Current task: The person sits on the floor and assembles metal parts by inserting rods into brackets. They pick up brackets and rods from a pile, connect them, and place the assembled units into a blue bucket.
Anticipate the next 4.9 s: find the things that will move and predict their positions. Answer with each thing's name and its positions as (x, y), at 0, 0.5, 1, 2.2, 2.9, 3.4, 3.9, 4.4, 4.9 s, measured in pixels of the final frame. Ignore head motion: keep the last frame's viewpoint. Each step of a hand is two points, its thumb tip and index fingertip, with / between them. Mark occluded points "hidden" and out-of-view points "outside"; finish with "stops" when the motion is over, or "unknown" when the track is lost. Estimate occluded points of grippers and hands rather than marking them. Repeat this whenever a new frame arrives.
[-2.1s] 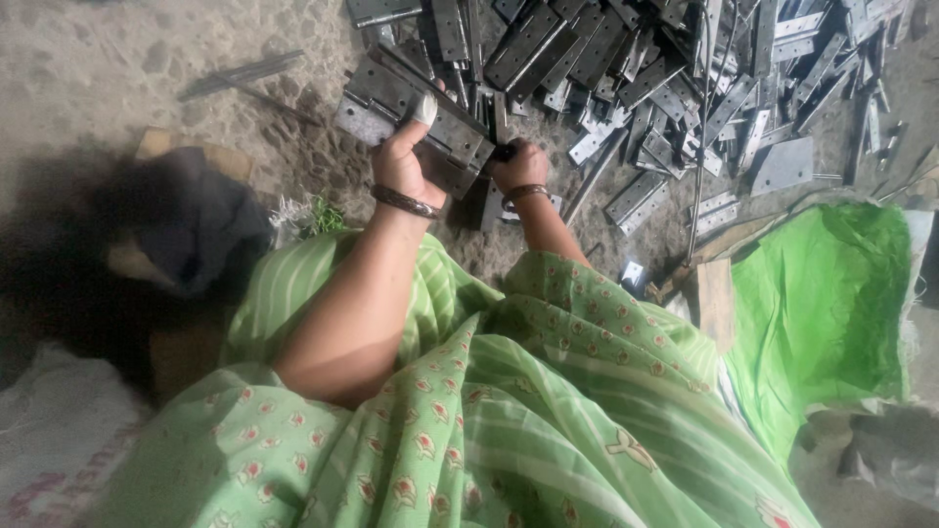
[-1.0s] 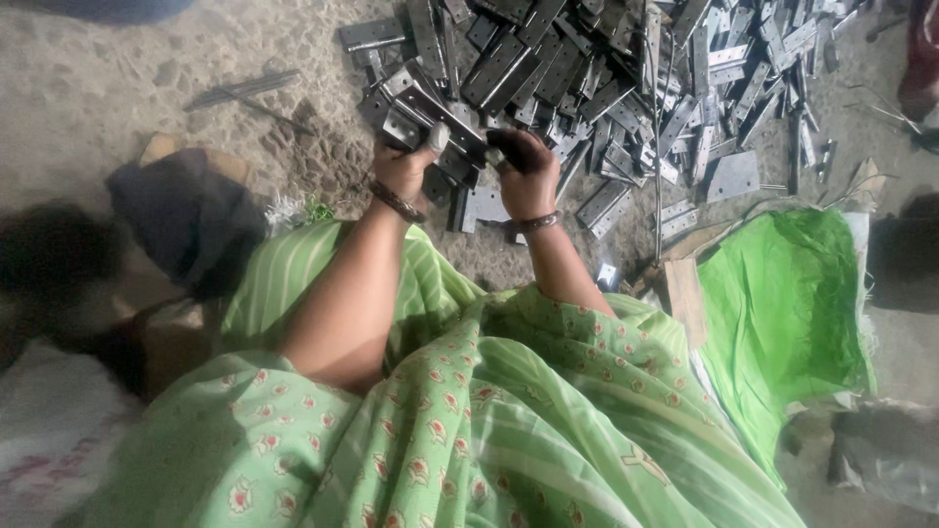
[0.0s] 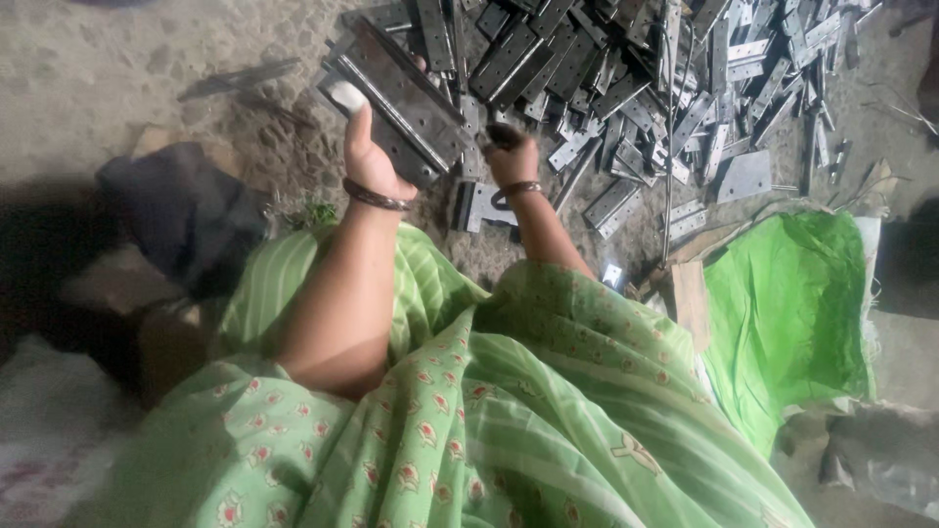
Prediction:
stack of metal hinges: (396, 100) (391, 100) (388, 94) (426, 110) (429, 115) (445, 127) (407, 123) (407, 108) (434, 122)
dark metal hinge: (472, 117) (468, 121) (475, 121) (481, 154) (475, 134) (483, 110) hidden hidden hidden
dark metal hinge: hidden hidden hidden hidden hidden hidden (554, 69) (538, 75) (533, 129)
left hand: (359, 101)/(386, 56) (392, 101)/(395, 64) (416, 103)/(387, 63) (444, 122)/(426, 88) (451, 125)/(425, 93) (432, 116)/(421, 99) (417, 117)/(409, 86) (419, 100)/(406, 74) (430, 116)/(422, 92)
right hand: (486, 139)/(488, 120) (485, 148)/(483, 143) (483, 151)/(487, 145) (509, 172)/(498, 140) (503, 152)/(505, 129) (515, 149)/(516, 124) (520, 94)/(520, 97) (504, 107)/(509, 107) (569, 151)/(565, 147)

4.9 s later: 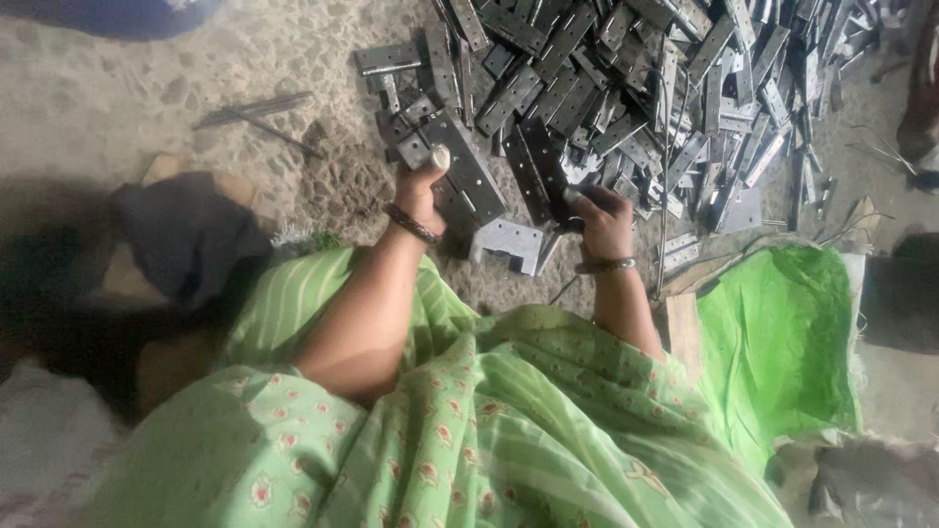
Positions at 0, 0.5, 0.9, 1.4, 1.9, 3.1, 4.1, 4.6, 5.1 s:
stack of metal hinges: (445, 166) (443, 208) (449, 212) (482, 195) (492, 233) (489, 233) (474, 196) (484, 228) (483, 231)
thick steel rod: (555, 242) (555, 242) (555, 242) (550, 226) (573, 222) (538, 254) (591, 229) (528, 234) (521, 240)
dark metal hinge: (537, 172) (462, 230) hidden hidden hidden hidden hidden hidden hidden
left hand: (442, 161)/(433, 137) (444, 200)/(446, 190) (463, 213)/(451, 192) (503, 229)/(491, 197) (499, 255)/(496, 216) (498, 255)/(500, 220) (495, 220)/(484, 188) (493, 250)/(493, 213) (490, 250)/(489, 219)
right hand: (571, 193)/(566, 189) (454, 303)/(440, 283) (565, 258)/(563, 243) (529, 252)/(535, 243) (553, 236)/(553, 242) (542, 297)/(539, 289) (572, 273)/(560, 279) (533, 279)/(527, 270) (521, 291)/(524, 283)

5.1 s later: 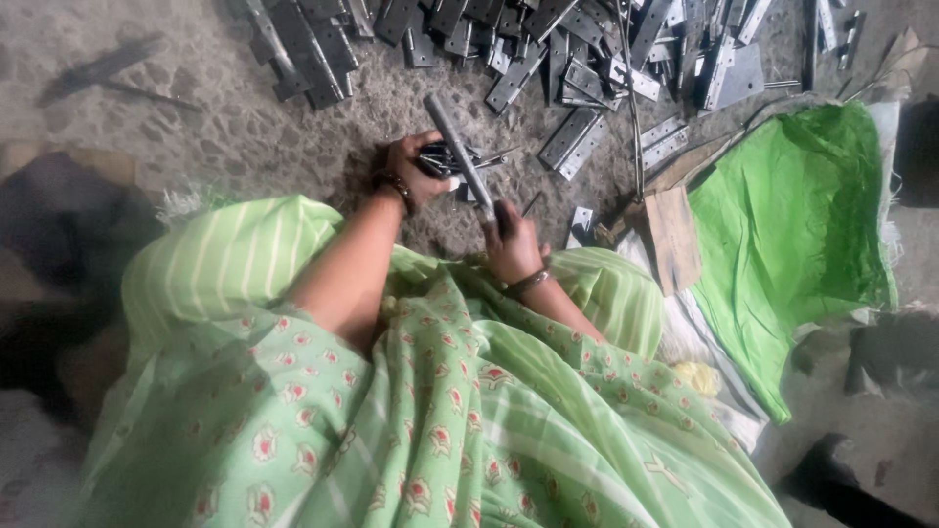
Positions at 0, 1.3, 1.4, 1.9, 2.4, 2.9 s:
stack of metal hinges: (448, 158) (424, 192) (427, 191) (524, 207) (185, 46) hidden
thick steel rod: (462, 158) (621, 211) (621, 211) (621, 211) (500, 173) (500, 177)
left hand: (457, 178)/(452, 143) (450, 233)/(426, 200) (451, 231)/(427, 199) (520, 201)/(531, 192) (104, 104)/outside unknown
right hand: (490, 220)/(493, 211) (467, 209)/(472, 176) (476, 210)/(480, 178) (563, 239)/(570, 201) (511, 189)/(502, 172) (506, 193)/(501, 173)

